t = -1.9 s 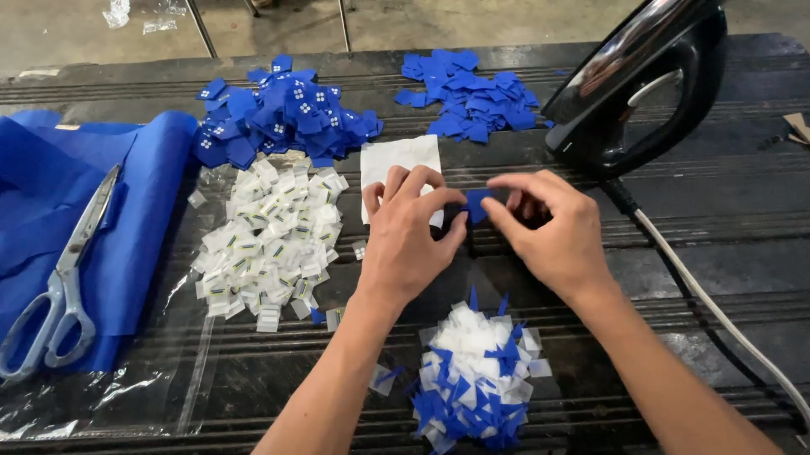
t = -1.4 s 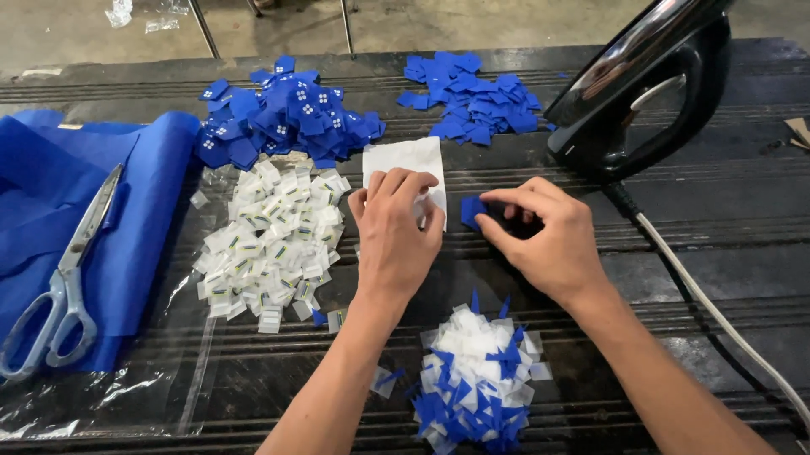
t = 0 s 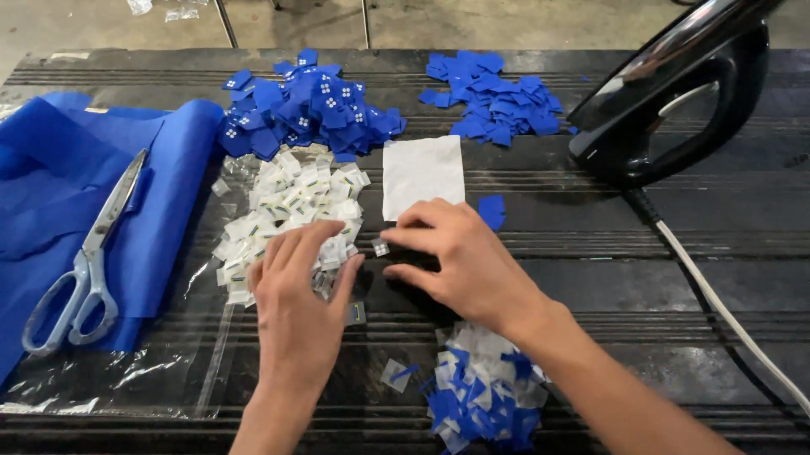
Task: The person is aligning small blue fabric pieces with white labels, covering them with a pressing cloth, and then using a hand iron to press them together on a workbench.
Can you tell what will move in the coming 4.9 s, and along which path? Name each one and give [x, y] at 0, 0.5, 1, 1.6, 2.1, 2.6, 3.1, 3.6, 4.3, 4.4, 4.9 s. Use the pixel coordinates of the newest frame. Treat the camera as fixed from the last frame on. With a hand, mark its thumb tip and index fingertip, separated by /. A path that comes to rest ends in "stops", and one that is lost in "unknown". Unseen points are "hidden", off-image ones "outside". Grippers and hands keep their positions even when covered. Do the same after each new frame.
small clear label with white logo: [381, 249] [389, 255] [393, 261] [411, 230] [486, 190] [505, 195] [495, 202] stops
left hand: [357, 261]/[345, 229] [383, 261]/[387, 253] [382, 254]/[378, 234] [405, 238]/[392, 208] [486, 193]/[445, 154] [475, 192]/[463, 152] [488, 217]/[487, 217] stops
right hand: [386, 274]/[382, 238] [399, 264]/[400, 261] [388, 268]/[383, 243] [420, 242]/[416, 237] [488, 195]/[498, 163] [511, 204]/[513, 192] [503, 206]/[501, 199] [507, 206]/[505, 186] [505, 201]/[502, 181] [505, 199]/[502, 179] [501, 207]/[498, 186]

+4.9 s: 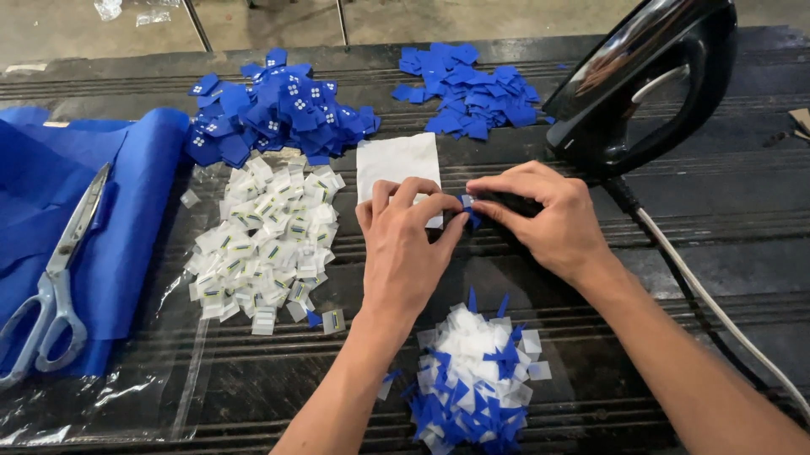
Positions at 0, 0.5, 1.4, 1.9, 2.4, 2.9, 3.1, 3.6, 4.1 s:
white pressing cloth: [399, 178] [399, 178] [399, 178] [397, 178] [429, 138] [465, 163] [460, 174] [466, 214] [463, 215]
left hand: [464, 217]/[459, 215] [462, 216]/[459, 216] [456, 214]/[457, 211] [419, 229]/[420, 190] [435, 172]/[440, 142] [413, 163]/[404, 136] [431, 165]/[402, 132] [431, 192]/[427, 185] [426, 200]/[415, 184]
right hand: [475, 203]/[471, 182] [474, 202]/[468, 182] [490, 176]/[486, 166] [495, 174]/[489, 166] [509, 179]/[486, 130] [535, 185]/[497, 149] [532, 172]/[487, 156] [494, 184]/[492, 172] [492, 189]/[493, 171]

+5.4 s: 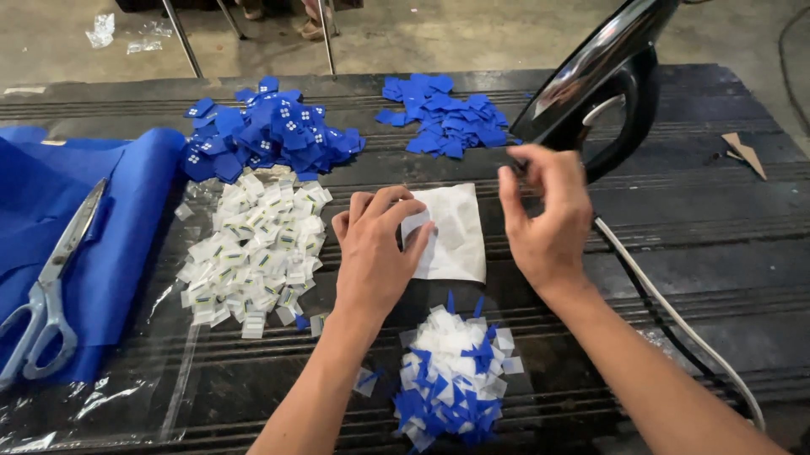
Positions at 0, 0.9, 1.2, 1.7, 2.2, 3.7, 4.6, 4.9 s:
black hand iron: [591, 101] [569, 102] [541, 169] [571, 227] [571, 222] [570, 225] [585, 101] [588, 100]
left hand: [429, 226]/[425, 211] [423, 224]/[425, 217] [412, 226]/[422, 221] [424, 226]/[425, 216] stops
right hand: [510, 165]/[513, 154] [602, 78]/[621, 96] [522, 104]/[564, 129] [531, 152]/[561, 174] [526, 156]/[560, 190] [529, 165]/[564, 194] [655, 86]/[633, 112] [662, 95]/[630, 119]

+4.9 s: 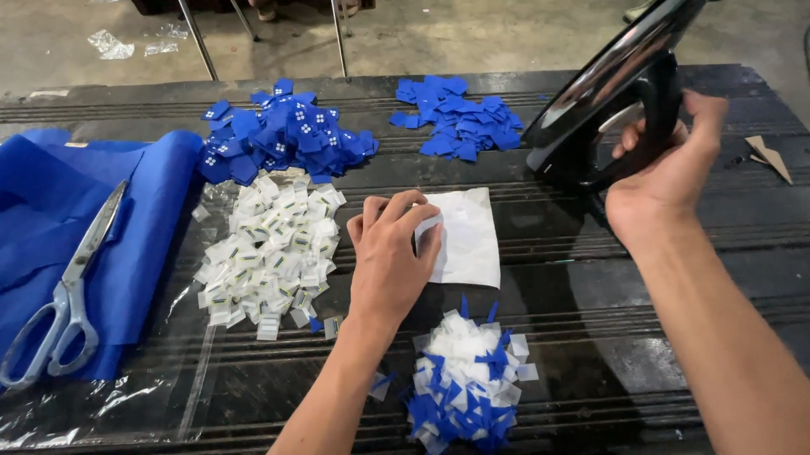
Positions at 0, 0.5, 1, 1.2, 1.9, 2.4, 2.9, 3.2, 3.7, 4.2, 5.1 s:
white pressing cloth: [458, 238] [459, 236] [462, 218] [450, 199] [443, 189] [408, 185] [395, 203] [389, 200] stops
left hand: [436, 228]/[438, 219] [493, 274]/[465, 214] [451, 248]/[458, 213] [441, 218]/[449, 209] [429, 215]/[427, 187] [393, 210]/[410, 189] [411, 217]/[398, 216] [396, 218]/[389, 208] [448, 221]/[448, 180] [445, 218]/[444, 171] [450, 213]/[440, 173]
right hand: [687, 99]/[652, 123] [623, 159]/[631, 164] [520, 194]/[522, 182] [529, 194]/[526, 183] [469, 209]/[467, 204] [460, 221]/[464, 214] [460, 215]/[470, 206] [456, 217]/[465, 205] [461, 216]/[463, 198] [457, 214]/[461, 194] [456, 217]/[465, 207]

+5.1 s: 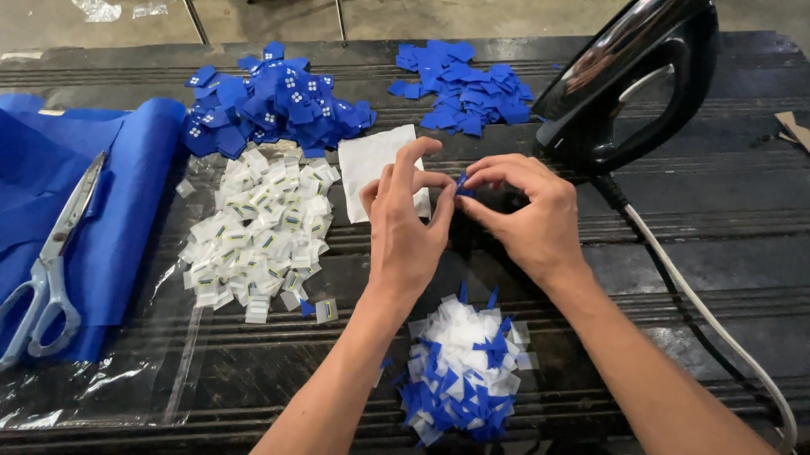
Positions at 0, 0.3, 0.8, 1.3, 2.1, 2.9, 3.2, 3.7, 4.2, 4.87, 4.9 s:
small clear label with white logo: [463, 182] [463, 178] [461, 179] [463, 181] [466, 233] hidden hidden hidden hidden hidden hidden
right hand: [457, 196]/[467, 185] [457, 192]/[469, 183] [460, 192]/[466, 185] [461, 190]/[469, 180] [472, 226]/[463, 218] [490, 159]/[489, 137] [458, 190]/[465, 175] [455, 193]/[461, 192] [458, 189]/[466, 188] [470, 175]/[471, 175] [468, 176]/[469, 176]

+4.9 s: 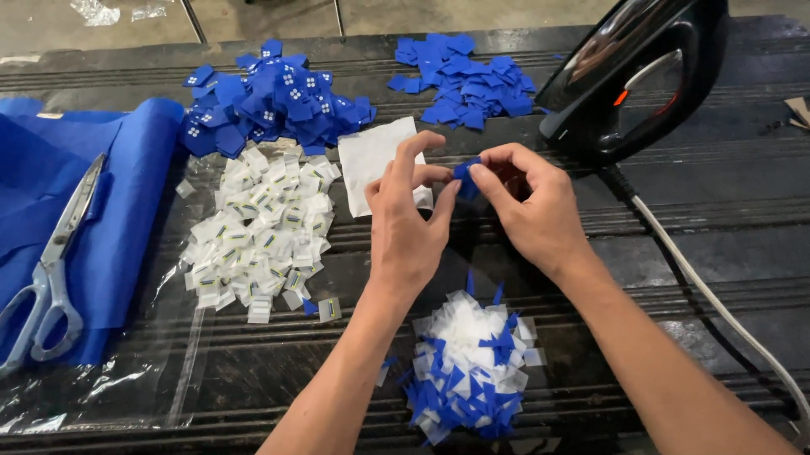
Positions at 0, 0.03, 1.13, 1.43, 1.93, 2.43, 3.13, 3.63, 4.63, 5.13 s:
left hand: [457, 187]/[444, 144] [456, 187]/[443, 144] [458, 185]/[442, 144] [458, 186]/[444, 143] [457, 192]/[447, 140] [458, 196]/[445, 136] [460, 186]/[439, 131] [462, 184]/[437, 133] [305, 113]/[299, 105] [441, 163]/[446, 155]
right hand: [473, 169]/[473, 169] [470, 170]/[471, 170] [468, 167]/[466, 173] [470, 169]/[471, 180] [463, 170]/[472, 182] [463, 170]/[482, 206] [486, 152]/[487, 207] [473, 169]/[477, 175] [467, 166]/[468, 171] [457, 191]/[460, 131]

